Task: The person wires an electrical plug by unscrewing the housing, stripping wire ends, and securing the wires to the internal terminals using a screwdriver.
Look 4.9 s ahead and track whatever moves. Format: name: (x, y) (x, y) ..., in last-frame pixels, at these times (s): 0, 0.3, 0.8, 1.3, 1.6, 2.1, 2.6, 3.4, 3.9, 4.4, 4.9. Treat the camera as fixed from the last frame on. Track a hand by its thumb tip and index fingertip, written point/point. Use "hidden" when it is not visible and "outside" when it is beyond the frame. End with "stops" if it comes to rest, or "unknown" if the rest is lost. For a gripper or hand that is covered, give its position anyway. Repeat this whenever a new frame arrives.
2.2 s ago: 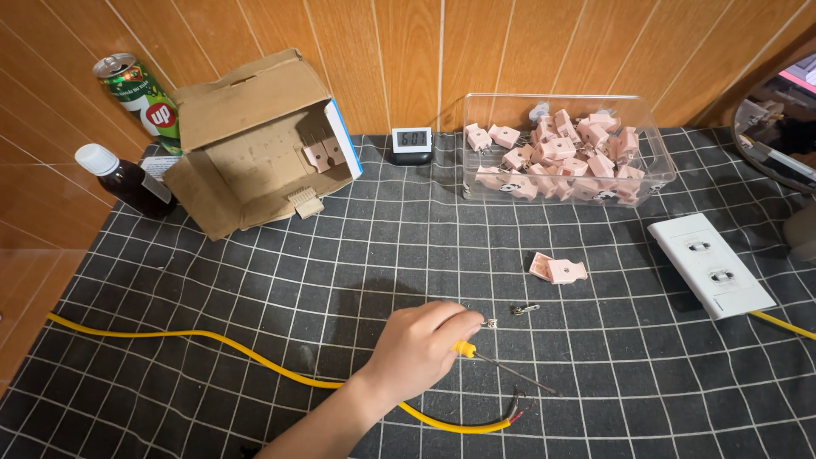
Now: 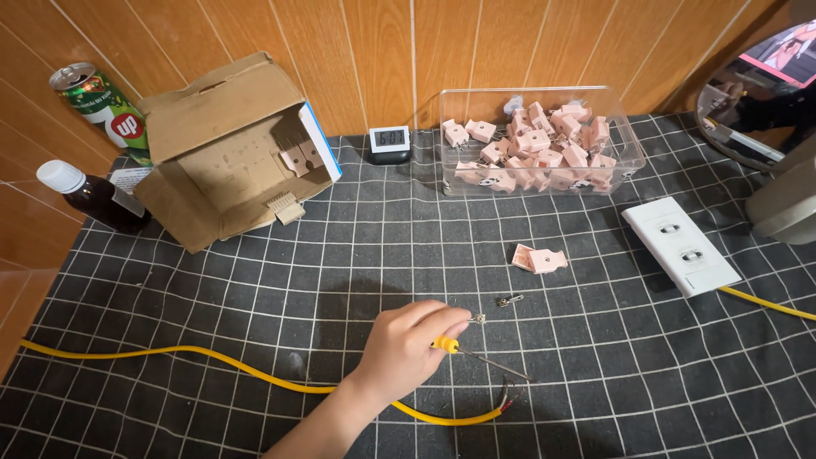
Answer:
yellow and blue screwdriver: (456, 348) (444, 335) (422, 335) (444, 376) (445, 368) (439, 299) (452, 315) (446, 305) (445, 306) (411, 275) (412, 288)
pink plug housing base half: (547, 260) (536, 258) (502, 280) (481, 336) (479, 345) (529, 279) (527, 278) (519, 282) (516, 286) (516, 276) (503, 300)
metal plug prong: (477, 319) (465, 307) (448, 306) (469, 335) (472, 340) (514, 273) (516, 274) (507, 274) (503, 276) (517, 270) (496, 282)
metal plug prong: (509, 301) (509, 301) (509, 301) (509, 301) (509, 301) (509, 301) (509, 301) (509, 301) (509, 301) (509, 301) (485, 318)
left hand: (461, 321)/(465, 321) (449, 309)/(454, 312) (430, 312)/(439, 309) (451, 336)/(460, 336) (438, 333)/(460, 339) (440, 321)/(432, 300) (446, 330)/(444, 311) (439, 323)/(434, 290) (437, 317)/(435, 290) (407, 291)/(415, 273) (454, 329)/(466, 296)

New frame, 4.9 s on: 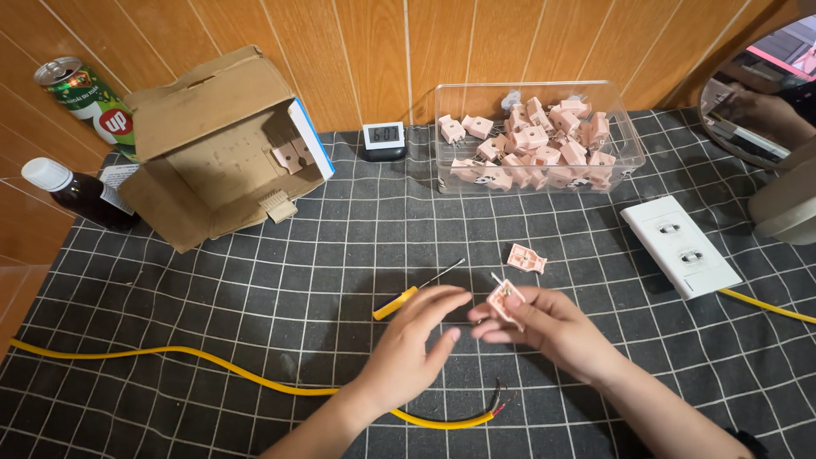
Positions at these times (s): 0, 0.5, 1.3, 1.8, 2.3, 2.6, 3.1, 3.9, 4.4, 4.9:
yellow and blue screwdriver: (414, 291) (414, 291) (414, 291) (414, 291) (414, 291) (414, 291) (414, 291) (453, 315) (448, 314) (451, 307)
pink plug housing base half: (506, 302) (505, 310) (484, 336) (485, 337) (485, 338) (484, 340) (486, 341) (534, 273) (530, 282) (526, 281)
metal plug prong: (498, 283) (498, 291) (474, 322) (471, 322) (471, 323) (473, 326) (475, 327) (532, 261) (520, 271) (516, 271)
metal plug prong: (482, 321) (463, 337) (469, 331) (467, 333) (465, 336) (467, 334) (469, 337) (523, 262) (514, 274) (508, 272)
left hand: (456, 330)/(467, 297) (457, 333)/(463, 318) (462, 336)/(465, 319) (458, 330)/(459, 314) (456, 331)/(460, 319) (455, 330)/(463, 319) (454, 326)/(462, 321) (447, 323)/(450, 306) (436, 322)/(439, 308) (439, 320)/(449, 302)
right hand: (505, 303)/(477, 312) (505, 313)/(488, 332) (477, 333)/(484, 368) (478, 335)/(484, 365) (479, 340)/(483, 368) (478, 344)/(474, 364) (478, 344)/(493, 371) (527, 279)/(518, 286) (519, 295)/(518, 286) (516, 294)/(513, 294)

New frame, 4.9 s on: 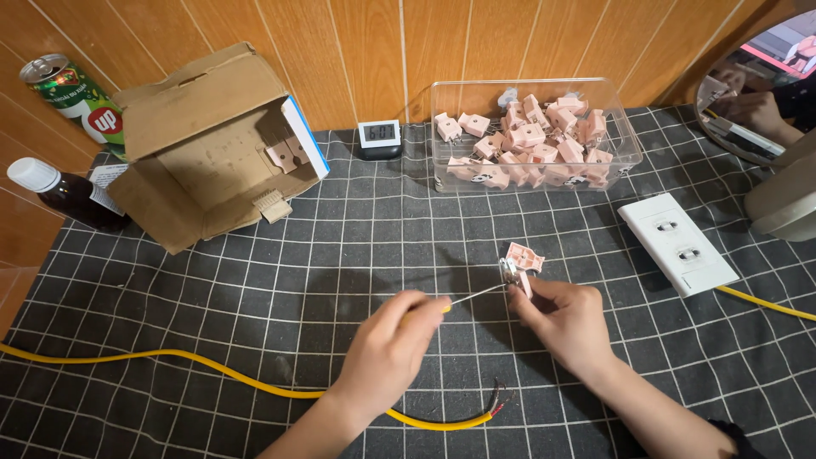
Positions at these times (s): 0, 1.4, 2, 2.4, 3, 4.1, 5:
yellow and blue screwdriver: (446, 306) (413, 276) (403, 291) stops
pink plug housing base half: (522, 279) (513, 272) (487, 304) (488, 312) (489, 314) (489, 312) (511, 286)
pink plug housing cover half: (525, 258) (483, 269) (459, 322) (455, 344) (459, 314) (471, 325) (509, 290)
metal plug prong: (511, 269) (511, 260) (480, 291) (478, 295) (483, 293) (486, 294) (516, 263)
metal plug prong: (504, 270) (500, 264) (470, 298) (470, 303) (474, 300) (473, 294) (503, 263)
left hand: (435, 319)/(444, 301) (432, 313)/(436, 293) (455, 338)/(458, 317) (464, 341)/(448, 346) (449, 318)/(452, 316) (479, 349)/(463, 298) (421, 316)/(414, 268)
right hand: (511, 293)/(509, 292) (512, 274)/(500, 288) (485, 307)/(469, 308) (483, 313)/(458, 318) (490, 316)/(462, 324) (487, 319)/(468, 312) (506, 302)/(490, 285)

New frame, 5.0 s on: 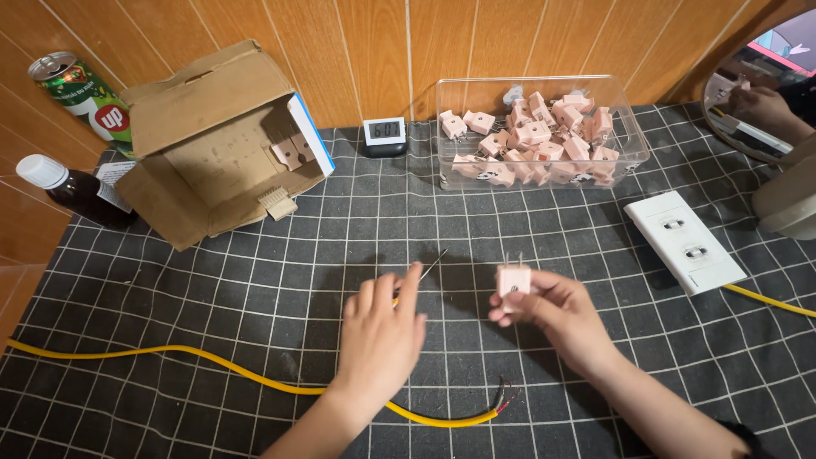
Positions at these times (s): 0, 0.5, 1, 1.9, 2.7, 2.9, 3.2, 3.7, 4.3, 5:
yellow and blue screwdriver: (408, 289) (451, 297) (458, 316) (444, 307) (430, 306) (441, 297) (436, 289) (437, 291) stops
pink plug housing base half: (515, 284) (523, 266) (524, 269) (519, 281) (510, 280) (518, 268) (507, 260) (503, 270) (503, 271) (511, 266)
pink plug housing cover half: (514, 288) (522, 268) (520, 271) (511, 282) (504, 281) (511, 269) (500, 261) (497, 271) (497, 272) (504, 267)
metal plug prong: (520, 261) (528, 257) (535, 254) (517, 262) (505, 260) (513, 246) (502, 240) (499, 251) (499, 251) (510, 246)
metal plug prong: (507, 261) (514, 255) (521, 249) (510, 258) (499, 256) (507, 243) (497, 237) (493, 248) (492, 249) (502, 242)
left hand: (425, 314)/(417, 266) (444, 315)/(442, 294) (452, 324)/(449, 315) (439, 323)/(430, 288) (411, 313)/(414, 281) (431, 311)/(440, 306) (423, 292)/(428, 272) (424, 301)/(435, 289) (432, 310)/(443, 300) (427, 305)/(435, 291)
right hand: (510, 301)/(494, 283) (514, 288)/(515, 274) (515, 291)/(519, 279) (505, 303)/(515, 290) (501, 304)/(514, 288) (504, 294)/(518, 278) (496, 278)/(510, 263) (492, 290)/(501, 280) (493, 290)/(502, 282) (498, 288)/(508, 277)

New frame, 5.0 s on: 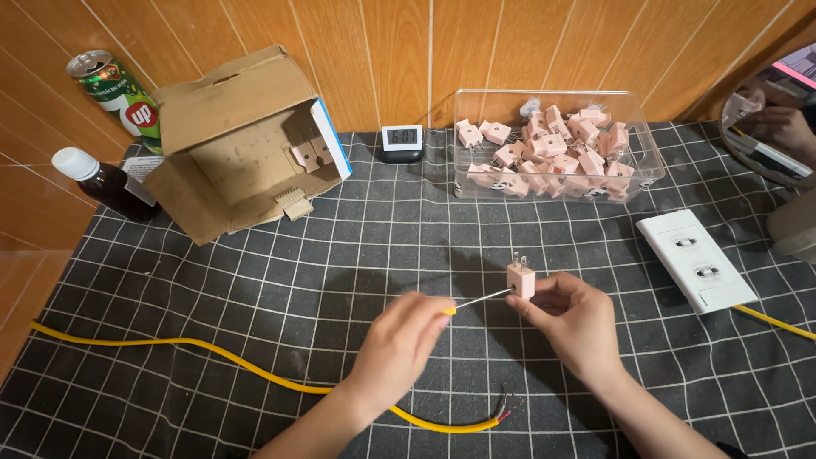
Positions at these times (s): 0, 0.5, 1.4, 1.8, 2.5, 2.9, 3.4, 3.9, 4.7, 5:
yellow and blue screwdriver: (451, 310) (459, 315) (461, 308) (469, 327) (452, 320) (447, 310) (464, 325) (449, 327) stops
pink plug housing base half: (524, 282) (523, 285) (539, 265) (537, 268) (528, 280) (525, 277) (544, 267) (491, 321) (296, 178) (302, 180)
pink plug housing cover half: (518, 283) (515, 287) (537, 267) (535, 270) (521, 283) (518, 281) (540, 270) (491, 318) (296, 177) (302, 179)
left hand: (439, 318)/(448, 305) (446, 325)/(459, 315) (460, 337)/(471, 303) (469, 347)/(485, 336) (453, 330)/(457, 316) (438, 317)/(449, 294) (456, 338)/(465, 330) (466, 346)/(459, 304) (286, 184)/(288, 174) (289, 181)/(276, 150)
right hand: (511, 304)/(521, 293) (513, 307)/(523, 296) (529, 287)/(528, 268) (526, 289)/(523, 275) (518, 299)/(529, 285) (513, 299)/(521, 286) (529, 287)/(532, 268) (487, 338)/(488, 315) (488, 329)/(483, 319) (490, 330)/(482, 322)

